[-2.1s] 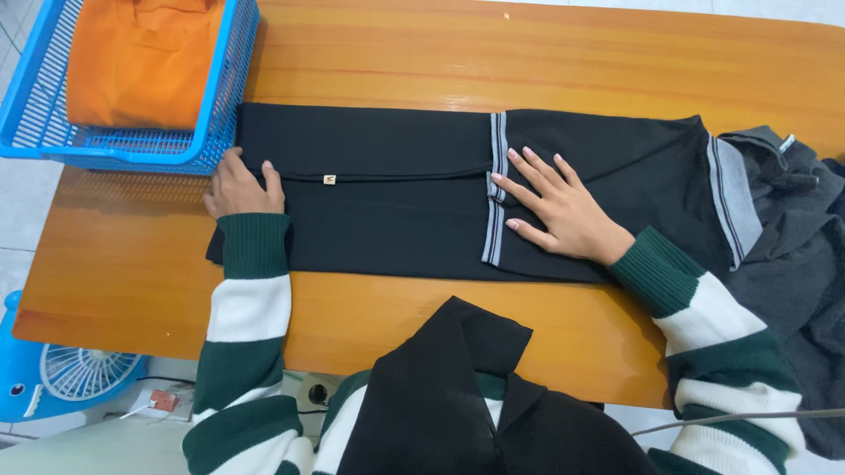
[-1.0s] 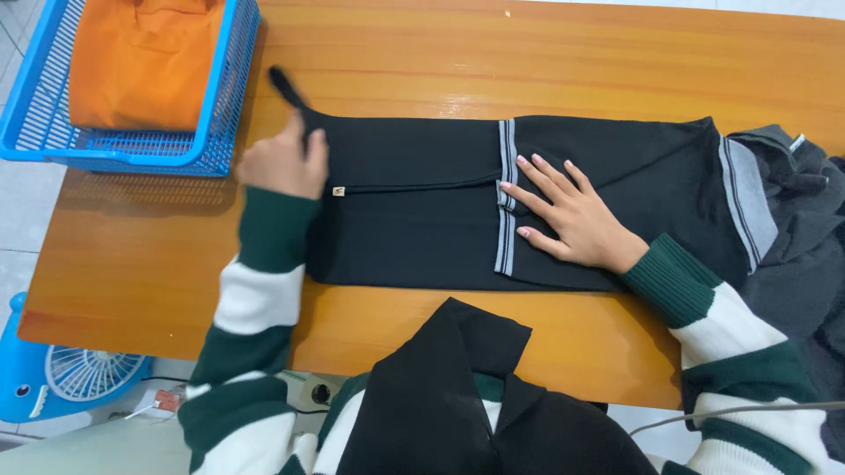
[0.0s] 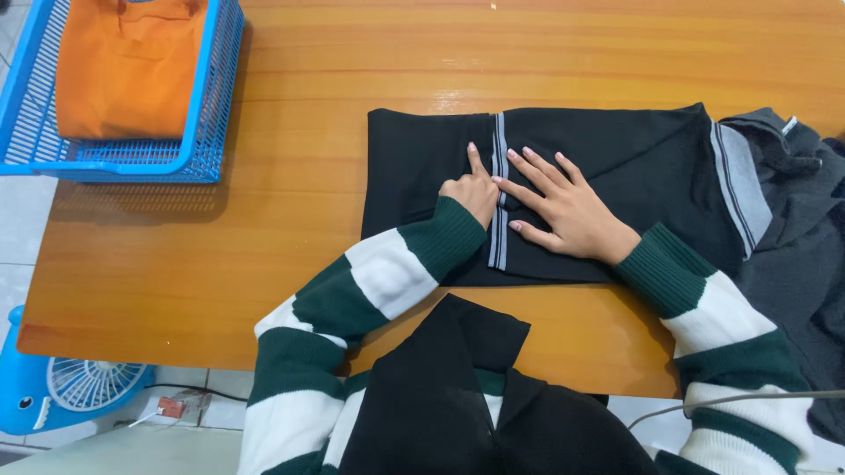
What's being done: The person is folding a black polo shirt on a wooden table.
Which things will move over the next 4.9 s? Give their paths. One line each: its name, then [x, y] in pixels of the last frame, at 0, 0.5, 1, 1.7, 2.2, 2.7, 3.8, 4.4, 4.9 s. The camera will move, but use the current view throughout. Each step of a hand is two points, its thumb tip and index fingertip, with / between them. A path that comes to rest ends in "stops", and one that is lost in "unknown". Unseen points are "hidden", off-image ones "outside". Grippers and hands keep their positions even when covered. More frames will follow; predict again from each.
black polo shirt with striped trim: [552, 197] [550, 196] [531, 188] [465, 122] [493, 119] [495, 117] [495, 121] [492, 127] [492, 129]
left hand: [480, 192]/[481, 175] [449, 150]/[465, 118] [413, 170]/[416, 129] [386, 187]/[364, 159] [403, 160]/[392, 150] [428, 127]/[410, 126] [421, 220]/[400, 177] [427, 261]/[420, 219] [420, 276]/[419, 224]
right hand: [514, 225]/[498, 178] [516, 226]/[502, 181] [498, 203]/[477, 171] [516, 143]/[512, 106] [575, 137]/[603, 121] [580, 127]/[563, 122] [574, 220]/[588, 177] [565, 251]/[571, 194] [567, 259]/[560, 209]

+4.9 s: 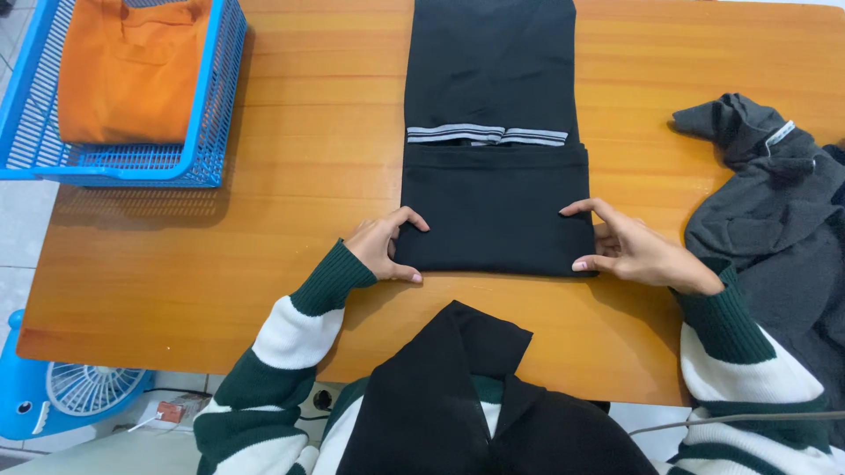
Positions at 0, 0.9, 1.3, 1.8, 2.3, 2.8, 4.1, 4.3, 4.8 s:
black polo shirt with striped trim: [494, 135] [496, 138] [503, 139] [499, 143] [494, 154] stops
left hand: [421, 281]/[420, 229] [426, 269]/[414, 242] [477, 247]/[459, 179] [462, 268]/[468, 214] [498, 230]/[492, 167] [492, 230]/[490, 174] stops
right hand: [569, 266]/[563, 215] [578, 278]/[573, 220] [544, 245]/[555, 182] [532, 276]/[525, 215] [503, 268]/[501, 194] [507, 262]/[503, 194] [501, 268]/[511, 196] stops

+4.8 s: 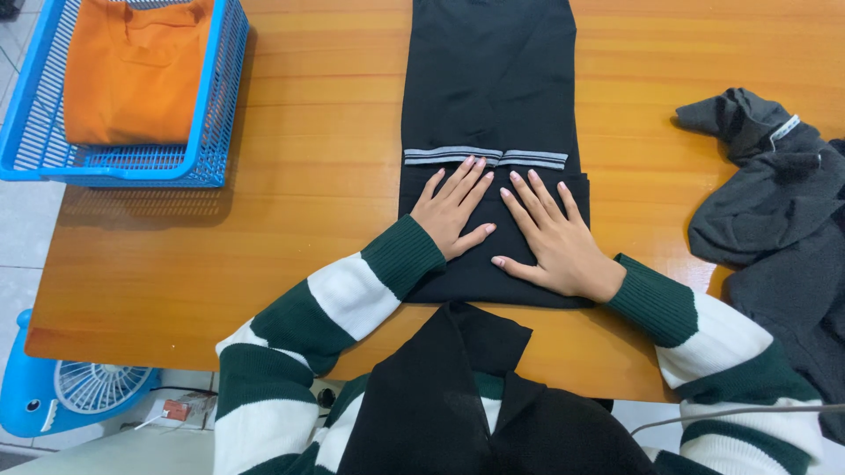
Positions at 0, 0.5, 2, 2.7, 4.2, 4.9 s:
left hand: [491, 228]/[488, 173] [490, 229]/[487, 175] [491, 230]/[488, 175] [491, 222]/[492, 162] [495, 239]/[500, 191] [494, 240]/[500, 192]

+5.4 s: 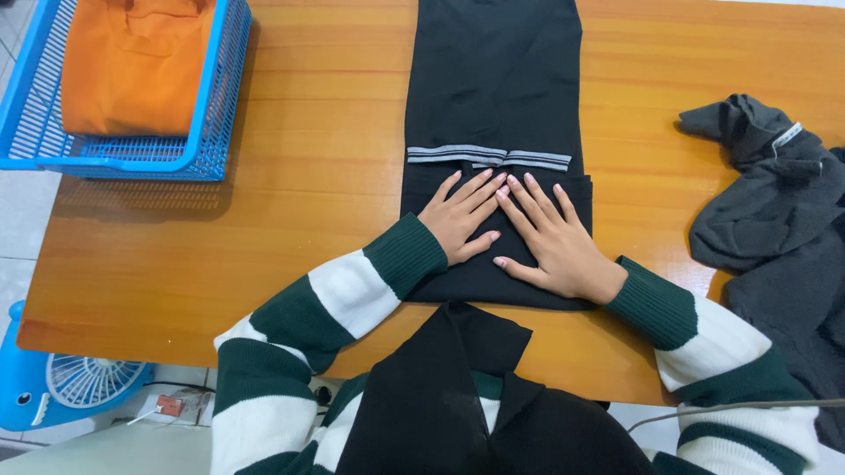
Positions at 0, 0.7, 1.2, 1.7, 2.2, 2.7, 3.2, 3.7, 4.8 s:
right hand: [500, 262]/[501, 194] [501, 263]/[502, 195] [496, 269]/[496, 201] [499, 269]/[498, 202] [500, 280]/[498, 203] stops

